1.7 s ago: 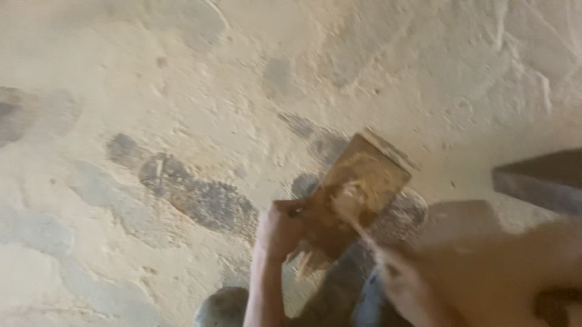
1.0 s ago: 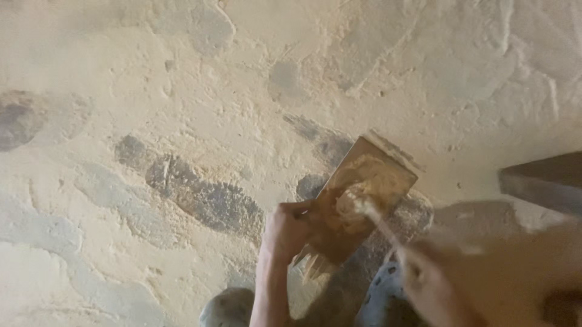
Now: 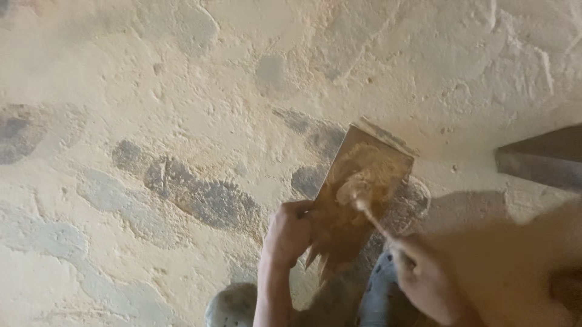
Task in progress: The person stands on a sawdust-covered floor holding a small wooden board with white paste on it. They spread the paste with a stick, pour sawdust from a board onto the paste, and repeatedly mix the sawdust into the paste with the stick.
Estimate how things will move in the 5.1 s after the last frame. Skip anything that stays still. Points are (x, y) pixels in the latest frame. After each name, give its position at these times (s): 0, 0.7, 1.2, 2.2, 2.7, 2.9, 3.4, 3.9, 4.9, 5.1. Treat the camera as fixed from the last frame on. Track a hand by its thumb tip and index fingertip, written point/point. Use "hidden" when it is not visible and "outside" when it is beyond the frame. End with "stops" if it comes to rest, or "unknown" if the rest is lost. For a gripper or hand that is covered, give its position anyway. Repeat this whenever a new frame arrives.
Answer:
small wooden board with a jagged end: (356, 195) (355, 197) (358, 198) (384, 210) (373, 197) (379, 196) (371, 163) (394, 166) (406, 181) (415, 183)
thin wooden mixing stick: (379, 227) (381, 229) (369, 217) (410, 229) (408, 229) (428, 210) (433, 221) (459, 212) (479, 225) (493, 234)
left hand: (313, 215)/(314, 200) (302, 220)/(310, 207) (307, 221)/(312, 210) (339, 226)/(343, 231) (340, 220)/(348, 218) (349, 210)/(355, 202) (343, 185)/(345, 174) (354, 183)/(354, 172) (373, 211)/(378, 204) (378, 215)/(380, 213)
right hand: (386, 250)/(380, 237) (392, 251)/(384, 231) (386, 253)/(378, 237) (425, 259)/(421, 241) (429, 255)/(430, 237) (436, 248)/(442, 227) outside outside outside outside

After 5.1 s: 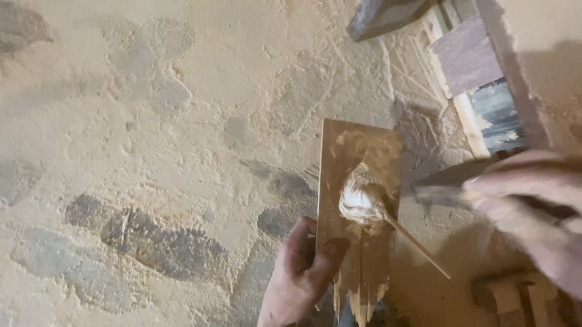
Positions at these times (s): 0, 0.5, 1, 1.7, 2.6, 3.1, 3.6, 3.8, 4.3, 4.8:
small wooden board with a jagged end: (359, 213) (369, 220) (370, 222) (371, 225) (369, 223) (363, 221) (358, 223) (353, 222) (334, 209) (326, 218)
thin wooden mixing stick: (416, 245) (425, 259) (426, 262) (425, 267) (422, 266) (418, 262) (413, 263) (397, 250) (370, 228) (365, 218)
left hand: (335, 243)/(336, 242) (343, 254)/(343, 244) (341, 255)/(346, 244) (341, 260)/(343, 245) (340, 257)/(340, 254) (336, 254)/(335, 246) (324, 255)/(327, 248) (323, 262)/(326, 242) (313, 255)/(312, 237) (312, 249)/(305, 229)
right hand: (480, 201)/(470, 187) (440, 228)/(429, 218) (445, 232)/(436, 212) (432, 202)/(424, 185) (416, 230)/(408, 215) (407, 213)/(405, 193) (397, 229)/(396, 210) (393, 244)/(395, 225) (377, 244)/(375, 238) (389, 239)/(376, 222)

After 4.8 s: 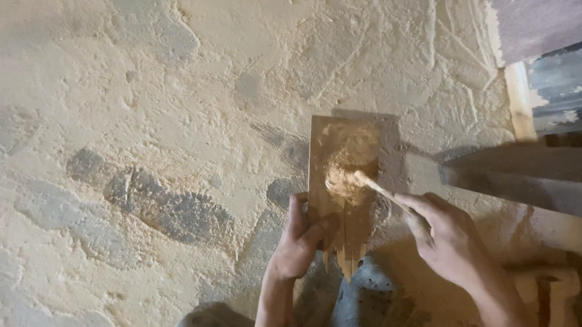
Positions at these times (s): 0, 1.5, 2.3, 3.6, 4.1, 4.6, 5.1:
small wooden board with a jagged end: (344, 191) (329, 191) (325, 194) stops
thin wooden mixing stick: (386, 193) (370, 179) (364, 185) (357, 208) (373, 196) (354, 203) (345, 203)
left hand: (326, 222)/(320, 201) (311, 220)/(321, 205) (303, 218)/(313, 201) (307, 216)/(310, 208) (297, 224)/(302, 196) (298, 228)/(310, 200) (303, 222)/(313, 202)
right hand: (410, 218)/(398, 199) (407, 217)/(383, 182) (394, 218)/(373, 196) (388, 234)/(360, 204) (393, 224)/(386, 205) (375, 230)/(363, 207) (380, 235)/(359, 207)

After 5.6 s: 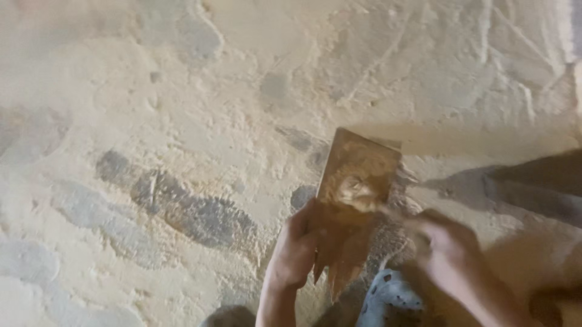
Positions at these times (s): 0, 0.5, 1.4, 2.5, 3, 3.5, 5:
small wooden board with a jagged end: (353, 205) (355, 203) (352, 206) (350, 209) (348, 210) (341, 207) (346, 216)
thin wooden mixing stick: (391, 212) (385, 205) (374, 214) (367, 224) (392, 200) (398, 181) (378, 224)
left hand: (323, 236)/(335, 207) (322, 237)/(334, 215) (319, 236)/(331, 210) (314, 237)/(313, 204) (312, 238)/(316, 205) (306, 235)/(309, 205) (308, 244)/(317, 217)
right hand: (404, 232)/(390, 223) (420, 224)/(414, 213) (396, 234)/(384, 216) (398, 244)/(389, 236) (421, 230)/(403, 213) (418, 209)/(409, 188) (408, 252)/(385, 223)

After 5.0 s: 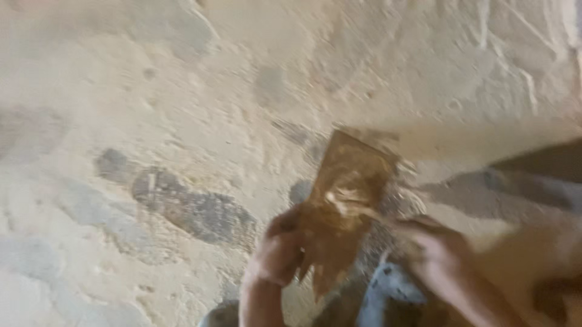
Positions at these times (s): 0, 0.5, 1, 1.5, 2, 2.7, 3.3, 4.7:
thin wooden mixing stick: (376, 216) (376, 200) (368, 224) (390, 212) (384, 192) (370, 218) (365, 214) (371, 200)
right hand: (407, 244)/(383, 215) (410, 240)/(394, 219) (401, 263)/(391, 233) (404, 237)/(398, 218) (417, 223)/(410, 205) (388, 246)/(380, 230) (395, 243)/(382, 227) (407, 236)/(394, 220)

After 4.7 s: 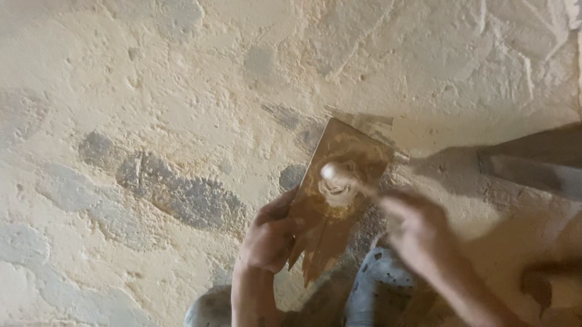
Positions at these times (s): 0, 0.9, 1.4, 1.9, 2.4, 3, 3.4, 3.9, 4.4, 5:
small wooden board with a jagged end: (336, 196) (338, 193) (340, 197) (344, 196) (348, 180) (351, 188) (350, 183) (359, 182) stops
thin wooden mixing stick: (362, 186) (367, 214) (387, 201) (385, 193) (411, 182) (417, 189) (402, 195) (411, 171) (379, 196) (408, 178)
left hand: (298, 223)/(300, 189) (300, 221)/(302, 187) (302, 219)/(306, 188) (301, 230)/(307, 190) (303, 237)/(312, 175) (321, 235)/(329, 175) (327, 227)/(327, 170) (332, 229)/(332, 172) (327, 234)/(331, 177) (330, 228)/(333, 169)
right hand: (397, 221)/(384, 206) (399, 243)/(396, 234) (407, 222)/(400, 212) (424, 224)/(414, 208) (452, 235)/(455, 205) (446, 231)/(430, 200) (431, 225)/(411, 202) (448, 231)/(434, 198) (426, 223)/(412, 214) (441, 233)/(430, 196)

